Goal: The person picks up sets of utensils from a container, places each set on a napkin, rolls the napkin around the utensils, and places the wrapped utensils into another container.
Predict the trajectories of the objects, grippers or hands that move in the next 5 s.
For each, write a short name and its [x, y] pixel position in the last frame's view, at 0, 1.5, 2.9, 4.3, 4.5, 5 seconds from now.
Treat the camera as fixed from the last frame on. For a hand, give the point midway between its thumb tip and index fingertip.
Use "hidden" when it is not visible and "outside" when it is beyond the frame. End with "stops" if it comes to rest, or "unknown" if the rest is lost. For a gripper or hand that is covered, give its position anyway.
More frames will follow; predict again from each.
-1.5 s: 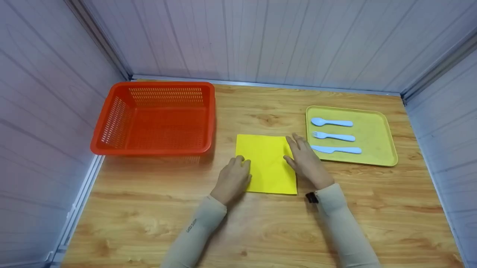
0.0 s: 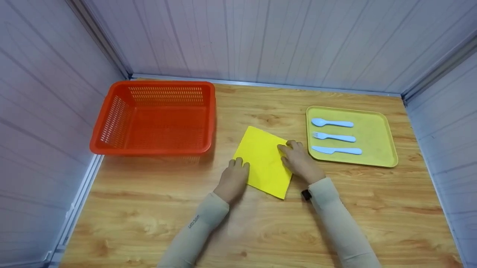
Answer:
light blue plastic knife: [337, 150] [337, 150] [336, 151] [319, 141] [306, 137] [277, 135]
left hand: [241, 168] [248, 159] [308, 164] [278, 157] [259, 153] [241, 159]
right hand: [277, 151] [281, 159] [333, 146] [320, 139] [307, 136] [275, 134]

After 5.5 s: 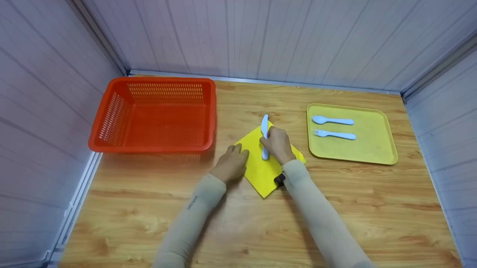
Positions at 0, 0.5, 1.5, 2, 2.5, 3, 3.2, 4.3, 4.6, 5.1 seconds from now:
light blue plastic fork: [335, 135] [335, 135] [335, 135] [335, 135] [333, 133] [334, 132] [335, 131] [279, 137] [272, 138] [269, 138]
left hand: [243, 158] [243, 158] [247, 157] [274, 153] [307, 156] [309, 159] [309, 159] [249, 157] stops
right hand: [264, 138] [261, 140] [261, 139] [288, 131] [326, 130] [328, 132] [328, 130] [276, 134] [269, 136] [266, 135]

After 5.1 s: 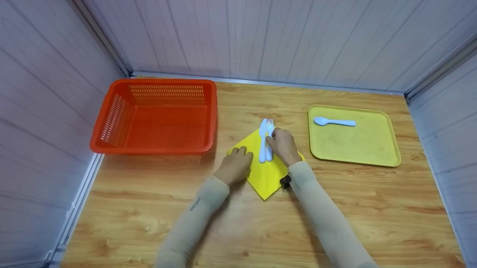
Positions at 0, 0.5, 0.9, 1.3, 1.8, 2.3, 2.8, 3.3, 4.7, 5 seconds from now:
light blue plastic spoon: [335, 122] [335, 122] [335, 122] [335, 122] [335, 122] [333, 121] [333, 122] [315, 125] [276, 139] [276, 140]
left hand: [246, 160] [246, 161] [246, 161] [253, 157] [294, 155] [314, 161] [312, 161] [287, 156] [254, 159] [253, 160]
right hand: [267, 136] [266, 135] [267, 136] [274, 135] [315, 127] [330, 121] [331, 121] [312, 122] [274, 136] [276, 136]

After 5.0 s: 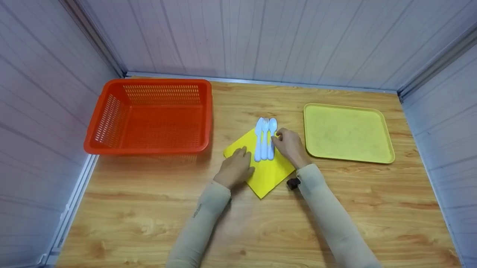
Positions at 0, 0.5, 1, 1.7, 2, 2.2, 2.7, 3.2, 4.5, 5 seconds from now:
yellow napkin: [262, 159] [262, 159] [263, 158] [263, 157] [262, 157] [263, 156] [263, 149] stops
left hand: [249, 159] [245, 172] [244, 173] [244, 164] [244, 164] [244, 164] [244, 162] [240, 156] [236, 145] [246, 149]
right hand: [272, 135] [274, 162] [275, 169] [277, 164] [277, 168] [275, 167] [278, 161] [279, 155] [279, 151] [274, 150]

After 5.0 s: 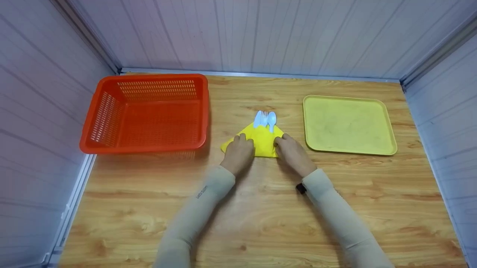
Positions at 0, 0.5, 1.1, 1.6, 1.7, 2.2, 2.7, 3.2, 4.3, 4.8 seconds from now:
left hand: [245, 145] [263, 149] [265, 151] [266, 152] [265, 152] [265, 152] [266, 152] [266, 152] [265, 153] [262, 154]

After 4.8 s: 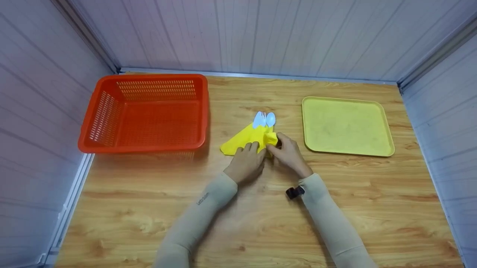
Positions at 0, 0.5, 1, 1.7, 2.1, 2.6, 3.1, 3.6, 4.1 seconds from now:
left hand: [261, 155] [258, 154] [254, 156] [253, 156] [253, 162] [252, 160] [242, 155] [231, 142] [231, 145]
right hand: [267, 142] [261, 145] [262, 147] [257, 146] [256, 146] [251, 147] stops

